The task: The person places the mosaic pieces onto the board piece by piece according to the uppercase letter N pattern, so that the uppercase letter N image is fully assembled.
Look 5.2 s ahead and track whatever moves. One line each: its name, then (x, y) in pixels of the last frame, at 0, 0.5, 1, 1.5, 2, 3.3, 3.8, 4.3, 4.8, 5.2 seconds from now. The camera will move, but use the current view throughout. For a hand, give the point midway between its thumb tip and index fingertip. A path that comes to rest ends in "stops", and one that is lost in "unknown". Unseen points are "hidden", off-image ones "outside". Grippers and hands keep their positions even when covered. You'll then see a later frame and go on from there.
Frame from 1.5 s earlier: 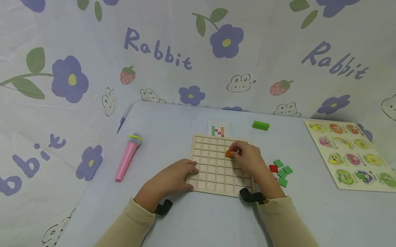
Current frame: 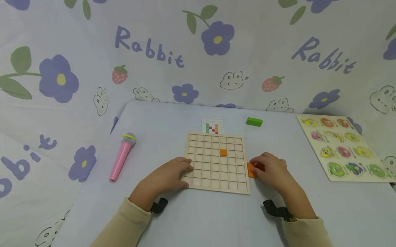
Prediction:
orange square tile: (251, 167) (251, 167) (235, 155) (223, 158) stops
orange square tile: (252, 174) (252, 174) (252, 174) hidden hidden (252, 174) (253, 174) (253, 168) (224, 164) (223, 166)
right hand: (249, 163) (250, 162) (237, 152) (226, 152) (226, 155) (251, 169) (251, 170) (253, 163) (226, 158) (225, 160)

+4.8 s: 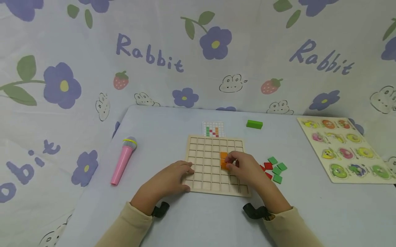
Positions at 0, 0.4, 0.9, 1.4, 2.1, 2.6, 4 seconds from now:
red square tile: (268, 166) (268, 166) (268, 166) (268, 166) (268, 166) (268, 165) (225, 175)
right hand: (227, 161) (225, 163) (225, 165) (228, 163) (263, 163) (263, 163) (226, 169)

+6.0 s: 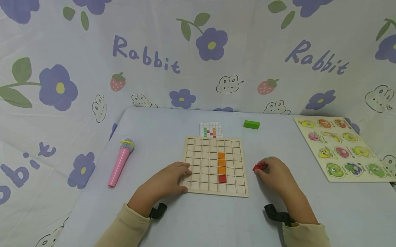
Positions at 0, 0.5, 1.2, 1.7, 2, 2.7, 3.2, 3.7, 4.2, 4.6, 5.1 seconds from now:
red square tile: (257, 167) (238, 164) (213, 166) (213, 170) stops
red square tile: (264, 177) (264, 177) (264, 177) (264, 177) (264, 177) (264, 178) (264, 175) (241, 169) (207, 158) (205, 161) (205, 162)
right hand: (254, 166) (239, 160) (215, 161) (213, 165) (214, 164) (258, 166) (260, 172) (240, 166) (210, 154) (207, 156) (207, 157)

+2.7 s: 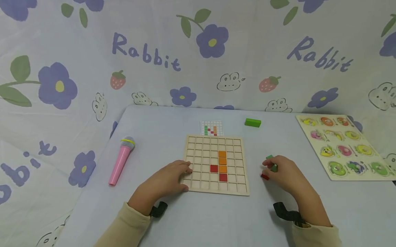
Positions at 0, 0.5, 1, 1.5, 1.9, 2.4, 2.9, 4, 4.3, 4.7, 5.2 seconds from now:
red square tile: (265, 176) (265, 174) (242, 168) (208, 157) (206, 160) stops
green square tile: (270, 158) (270, 158) (270, 158) (270, 158) (270, 158) (270, 158) (270, 158) (270, 159) (265, 157) (220, 148) (198, 150)
right hand: (259, 165) (261, 171) (241, 165) (211, 152) (208, 154) (208, 155) (234, 146) (266, 154) (263, 152) (223, 144) (202, 145)

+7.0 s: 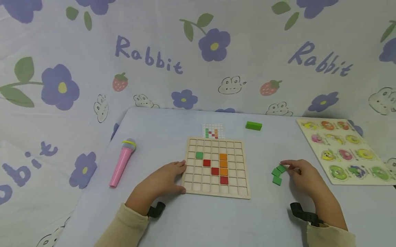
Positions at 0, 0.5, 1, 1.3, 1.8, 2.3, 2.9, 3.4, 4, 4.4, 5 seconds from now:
green square tile: (282, 169) (283, 168) (283, 168) (258, 159) (199, 158) (197, 162) stops
green square tile: (276, 173) (276, 173) (276, 173) hidden hidden hidden hidden hidden (275, 172) (273, 173) (206, 163)
right hand: (280, 163) (278, 165) (279, 162) (256, 153) (204, 152) (201, 157) (203, 155) (253, 155) (271, 169) (269, 166) (210, 158)

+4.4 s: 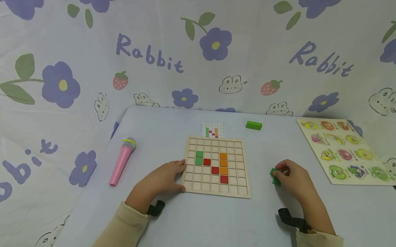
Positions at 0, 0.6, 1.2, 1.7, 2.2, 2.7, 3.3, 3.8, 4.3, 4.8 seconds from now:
green square tile: (273, 173) (206, 162) (197, 169) stops
green square tile: (276, 181) (276, 181) (276, 181) (276, 181) (276, 181) (276, 180) (278, 178) (237, 173) (198, 172) hidden
right hand: (269, 166) (211, 158) (201, 163) (201, 164) (234, 152) (272, 174) (272, 174) (238, 166) (202, 166) unknown

